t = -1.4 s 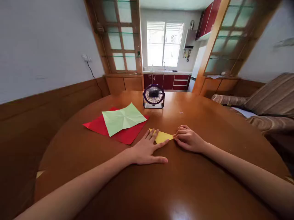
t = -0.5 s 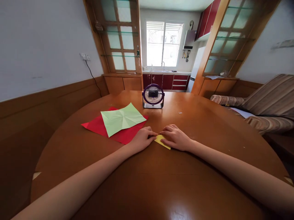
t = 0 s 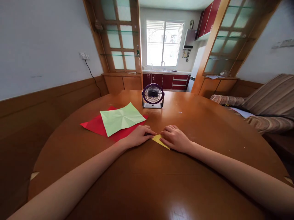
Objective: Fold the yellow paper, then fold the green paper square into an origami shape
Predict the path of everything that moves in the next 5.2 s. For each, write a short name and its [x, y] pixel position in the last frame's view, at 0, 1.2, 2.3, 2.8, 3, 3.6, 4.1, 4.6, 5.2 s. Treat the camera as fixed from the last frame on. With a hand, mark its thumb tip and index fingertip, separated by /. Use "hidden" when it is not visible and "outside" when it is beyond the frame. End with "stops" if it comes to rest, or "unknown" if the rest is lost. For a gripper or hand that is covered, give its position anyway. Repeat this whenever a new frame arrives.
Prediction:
left hand: [153, 136]/[158, 136] [150, 138]/[152, 140] [155, 140]/[157, 141] [154, 141]/[155, 140] [153, 141]/[154, 140] [152, 140]/[154, 140] [154, 141]/[157, 140] [155, 141]/[157, 141] [152, 143]/[158, 141]
right hand: [161, 139]/[162, 138] [167, 152]/[158, 142] [172, 157]/[160, 145] [173, 154]/[163, 148] [174, 154]/[163, 149] [173, 154]/[163, 150] [174, 152]/[166, 149] [174, 153]/[165, 150] [174, 154]/[165, 152]

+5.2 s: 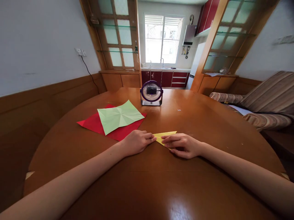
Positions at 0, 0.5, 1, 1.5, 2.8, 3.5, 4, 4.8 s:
left hand: [151, 141]/[156, 139] [145, 128]/[148, 127] [158, 134]/[148, 132] [154, 133]/[147, 129] [152, 131]/[147, 127] [148, 128]/[150, 127] [161, 155]/[163, 134] [162, 159]/[165, 136]
right hand: [173, 152]/[164, 151] [172, 152]/[164, 151] [172, 151]/[165, 152] [172, 152]/[165, 151] [172, 151]/[166, 151] [172, 151]/[166, 152] [173, 151]/[166, 151] [172, 146]/[166, 147]

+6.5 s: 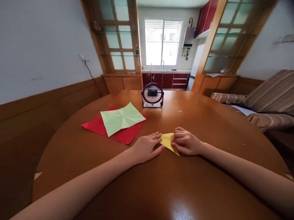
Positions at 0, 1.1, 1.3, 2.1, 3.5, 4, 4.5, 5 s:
left hand: [164, 147]/[164, 139] [155, 137]/[156, 140] [155, 137]/[155, 140] [155, 139]/[156, 139] [155, 146]/[159, 145] [157, 148]/[160, 145] [158, 145]/[160, 145] [155, 137]/[155, 139]
right hand: [173, 145]/[176, 149] [172, 145]/[168, 145] [172, 145]/[167, 145] [173, 149]/[163, 146] [175, 152]/[165, 151] [176, 152]/[169, 152] [175, 150]/[168, 150] [171, 146]/[169, 148]

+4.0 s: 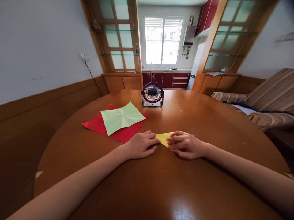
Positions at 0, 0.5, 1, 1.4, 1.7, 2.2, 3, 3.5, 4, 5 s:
yellow folded paper: [164, 139] [165, 138] [164, 139] [165, 139] [165, 139] [166, 140] [166, 132] [168, 137] [169, 143] [165, 140]
left hand: [156, 147]/[160, 144] [158, 145]/[160, 144] [155, 136]/[155, 138] [155, 137]/[155, 137] [154, 137]/[154, 137] [154, 136]/[153, 136] [155, 137]/[154, 138] [155, 135]/[155, 137] [155, 144]/[162, 141] [160, 142]/[158, 143]
right hand: [176, 151]/[169, 151] [174, 149]/[168, 150] [171, 145]/[169, 147] [172, 143]/[170, 144] [172, 143]/[172, 145] [173, 142]/[179, 146] [172, 135]/[174, 131] [175, 136]/[171, 137] [178, 140]/[169, 142] [172, 149]/[165, 144]

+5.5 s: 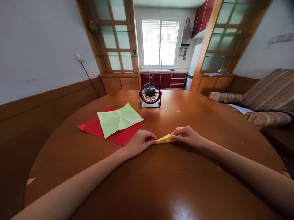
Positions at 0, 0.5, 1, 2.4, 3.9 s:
left hand: [157, 141]/[157, 142] [157, 140]/[156, 141] [157, 140]/[156, 142] [155, 141]/[153, 142] [153, 142]/[148, 136]
right hand: [171, 137]/[172, 142] [169, 134]/[177, 138] [167, 138]/[161, 137] [164, 137]/[164, 140] [162, 137]/[163, 139]

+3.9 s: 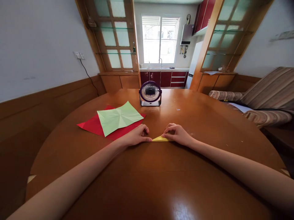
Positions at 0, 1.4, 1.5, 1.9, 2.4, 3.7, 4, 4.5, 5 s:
yellow folded paper: [161, 139] [161, 139] [162, 139] [163, 138] [167, 137] stops
left hand: [153, 140]/[148, 134] [156, 137]/[152, 138] [157, 136]/[152, 138] [158, 137]/[152, 138] [159, 138]/[162, 141] [159, 142]/[163, 142] [163, 147]/[168, 142] stops
right hand: [162, 136]/[163, 137] [163, 135]/[164, 137] [163, 135]/[164, 137] [164, 134]/[164, 136] [169, 132]/[169, 134] [178, 145]/[171, 145] [178, 145]/[170, 144] stops

